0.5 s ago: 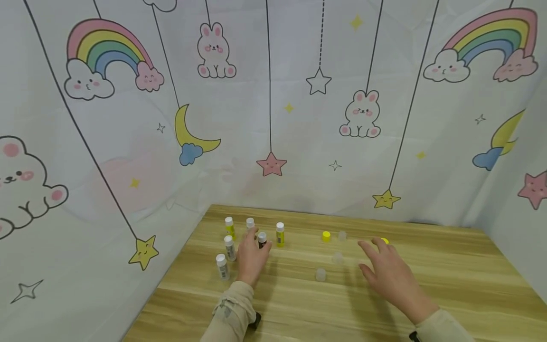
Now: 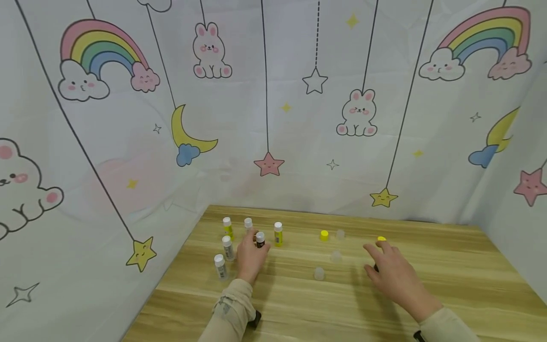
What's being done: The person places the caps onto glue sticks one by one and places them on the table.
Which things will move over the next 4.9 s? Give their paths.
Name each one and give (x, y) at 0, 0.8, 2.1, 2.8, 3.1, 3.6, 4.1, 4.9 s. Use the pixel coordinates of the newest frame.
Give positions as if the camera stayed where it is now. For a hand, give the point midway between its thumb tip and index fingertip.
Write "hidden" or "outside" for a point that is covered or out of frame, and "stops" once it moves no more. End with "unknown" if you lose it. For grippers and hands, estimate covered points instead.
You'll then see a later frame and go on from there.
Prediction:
dark blue glue stick: (260, 241) (260, 242) (260, 240) (261, 235) (262, 234) (265, 232) (267, 233) (272, 236)
dark blue cap: (377, 268) (377, 266) (376, 266) (376, 267) (377, 268) (377, 268) (376, 264) (371, 254)
left hand: (261, 236) (262, 239) (261, 240) (262, 234) (264, 233) (266, 231) (267, 231) (274, 233)
right hand: (358, 255) (364, 259) (365, 262) (368, 265) (370, 265) (370, 265) (369, 260) (363, 253)

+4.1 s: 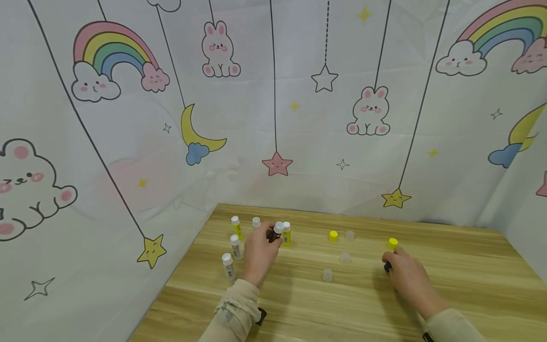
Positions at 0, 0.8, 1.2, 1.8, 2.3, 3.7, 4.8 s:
dark blue glue stick: (275, 233) (280, 236) (288, 236) (291, 237) (295, 238) (309, 241) (314, 243)
dark blue cap: (387, 267) (383, 256) (380, 248) (372, 240) (368, 237) (357, 230) (348, 230)
left hand: (276, 231) (282, 233) (288, 233) (292, 234) (294, 237) (307, 241) (312, 242)
right hand: (380, 263) (374, 255) (372, 247) (363, 239) (359, 236) (349, 229) (340, 229)

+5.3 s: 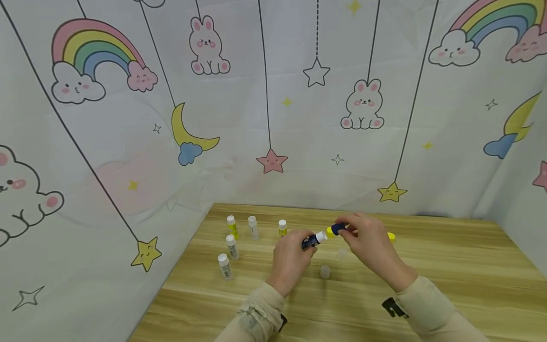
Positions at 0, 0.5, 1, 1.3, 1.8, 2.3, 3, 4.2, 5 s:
dark blue cap: (338, 228) (335, 231) (331, 232) (331, 232) (330, 232) (330, 234) stops
right hand: (331, 227) (327, 229) (324, 230) (324, 230) (323, 231) (323, 232) (322, 232) (321, 235) (317, 237)

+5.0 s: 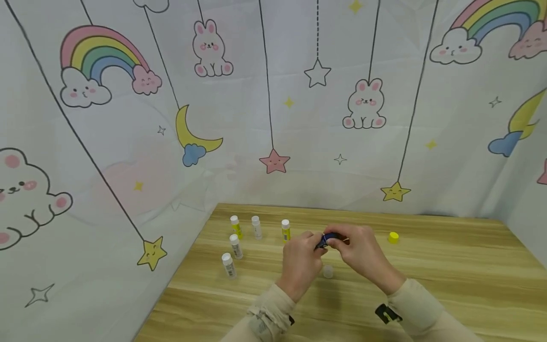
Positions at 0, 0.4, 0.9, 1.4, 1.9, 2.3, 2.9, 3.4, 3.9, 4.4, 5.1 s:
dark blue glue stick: (321, 243) (325, 246) (323, 242) (334, 247) (347, 251) (359, 254) (379, 259) (396, 264) (414, 268) (437, 275) (469, 283)
dark blue cap: (332, 237) (337, 239) (338, 236) (349, 239) (363, 242) (376, 245) (396, 250) (412, 255) (432, 258) (455, 264) (488, 270)
left hand: (320, 242) (323, 245) (321, 236) (310, 226) (304, 223) (301, 221) (295, 219) (292, 218) (289, 217) (288, 218) (285, 225)
right hand: (319, 236) (323, 240) (328, 236) (338, 238) (350, 244) (361, 247) (379, 252) (396, 255) (413, 258) (434, 265) (468, 272)

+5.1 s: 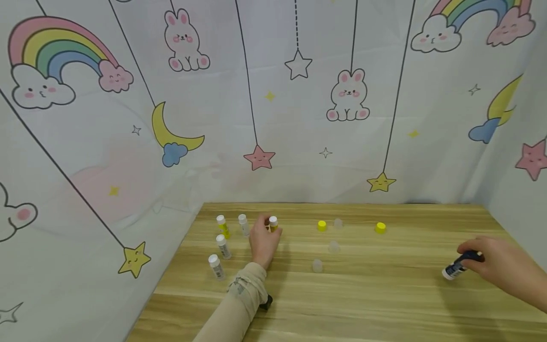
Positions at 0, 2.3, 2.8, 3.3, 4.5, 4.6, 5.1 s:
dark blue glue stick: (453, 270) (480, 283) (480, 283) (480, 283) hidden hidden hidden
dark blue cap: (470, 256) (490, 269) stops

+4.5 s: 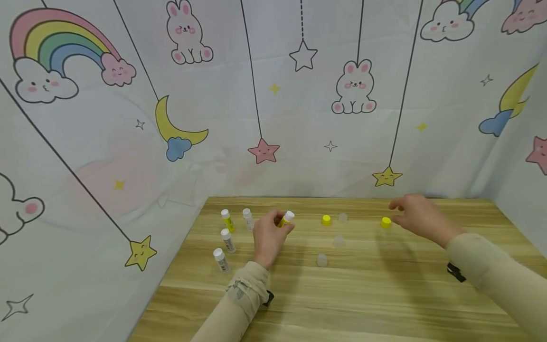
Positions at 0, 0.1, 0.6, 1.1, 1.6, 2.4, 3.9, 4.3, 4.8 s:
yellow cap: (385, 222) (385, 222) (385, 222) (385, 221) (385, 220) (383, 222) (381, 217) (377, 218) (370, 218)
right hand: (382, 214) (380, 215) (378, 214) (375, 218) (374, 221) (377, 219) (371, 216) (368, 215) (362, 216)

